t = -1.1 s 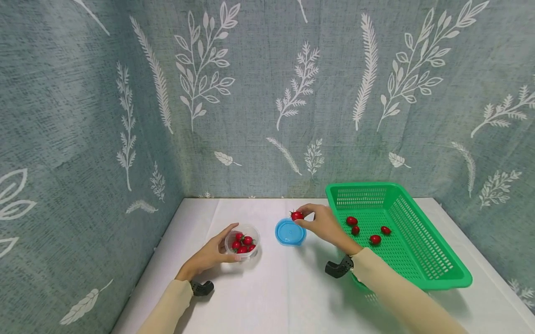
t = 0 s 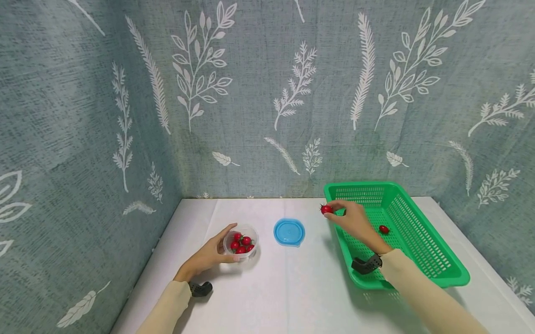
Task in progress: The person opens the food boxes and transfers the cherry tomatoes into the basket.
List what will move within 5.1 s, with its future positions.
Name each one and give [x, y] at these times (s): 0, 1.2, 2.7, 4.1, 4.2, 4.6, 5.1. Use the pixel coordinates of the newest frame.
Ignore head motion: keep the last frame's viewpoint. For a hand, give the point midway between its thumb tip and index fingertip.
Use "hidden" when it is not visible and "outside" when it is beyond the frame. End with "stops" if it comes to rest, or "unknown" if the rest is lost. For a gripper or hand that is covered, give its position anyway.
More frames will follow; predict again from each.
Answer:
red cherry tomato: [326, 210] [352, 217] [347, 236] stops
right hand: [318, 211] [343, 216] [325, 212] [261, 234] [258, 236] [250, 240] [241, 240]

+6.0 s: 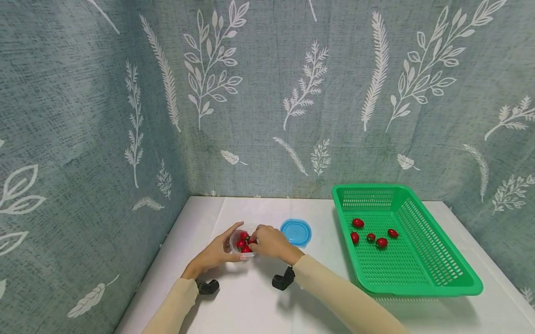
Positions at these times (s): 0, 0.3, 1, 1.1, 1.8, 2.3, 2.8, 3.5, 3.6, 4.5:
red cherry tomato: [252, 239] [251, 240] [252, 242] [251, 241] [252, 243] [252, 242] [252, 241] [252, 241] [253, 240] [263, 234]
right hand: [243, 245] [243, 246] [241, 248] [240, 249] [244, 247] [244, 244] [245, 241] [244, 240] [245, 240] [251, 235]

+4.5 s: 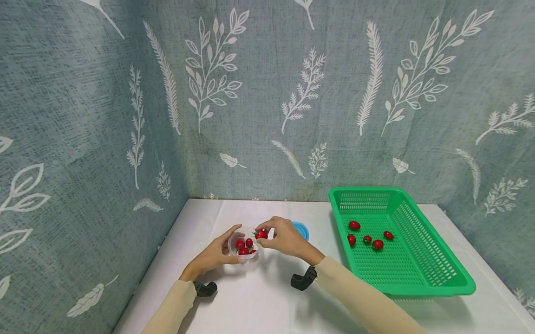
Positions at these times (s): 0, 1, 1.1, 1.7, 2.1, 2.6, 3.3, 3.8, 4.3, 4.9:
red cherry tomato: [262, 235] [293, 224] [296, 224] [318, 218] [332, 217] [352, 216] [373, 219] [377, 220] [374, 235] [374, 235]
right hand: [250, 236] [283, 226] [286, 225] [308, 220] [321, 219] [341, 216] [362, 220] [366, 221] [370, 222] [352, 215]

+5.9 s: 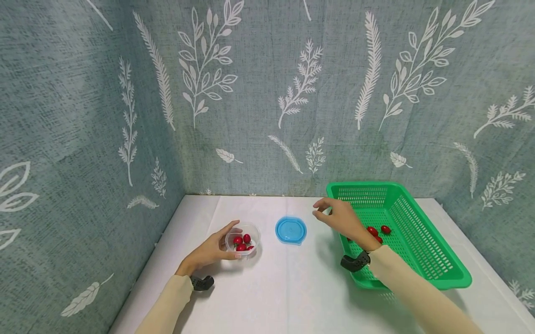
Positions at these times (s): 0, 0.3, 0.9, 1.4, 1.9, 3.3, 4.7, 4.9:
right hand: [306, 211] [293, 212] [269, 219] [251, 231] [243, 241] [239, 250] [239, 247] [240, 245]

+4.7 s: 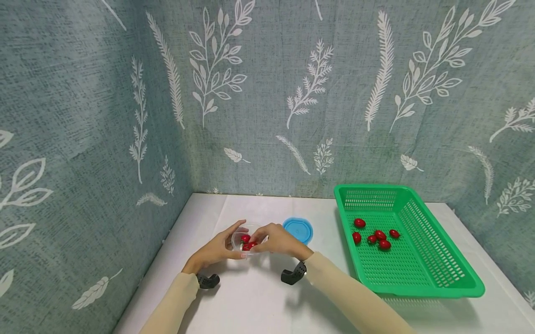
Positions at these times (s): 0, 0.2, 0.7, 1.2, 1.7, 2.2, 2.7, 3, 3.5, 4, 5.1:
red cherry tomato: [253, 244] [255, 243] [263, 237] [276, 230] [293, 226] [314, 223] [328, 223] [339, 224] [356, 226] [368, 228] [386, 238]
right hand: [245, 246] [246, 244] [254, 238] [267, 233] [284, 227] [303, 225] [318, 225] [329, 225] [344, 228] [358, 229] [375, 238]

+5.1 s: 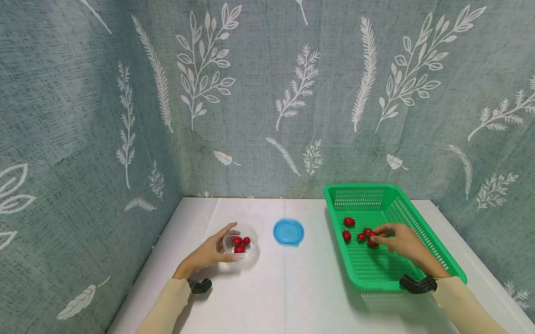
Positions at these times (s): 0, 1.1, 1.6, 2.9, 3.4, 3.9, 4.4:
red cherry tomato: [374, 235] [370, 257] stops
right hand: [364, 236] [332, 220] [307, 219] [248, 235] [242, 238] [235, 242] [240, 249]

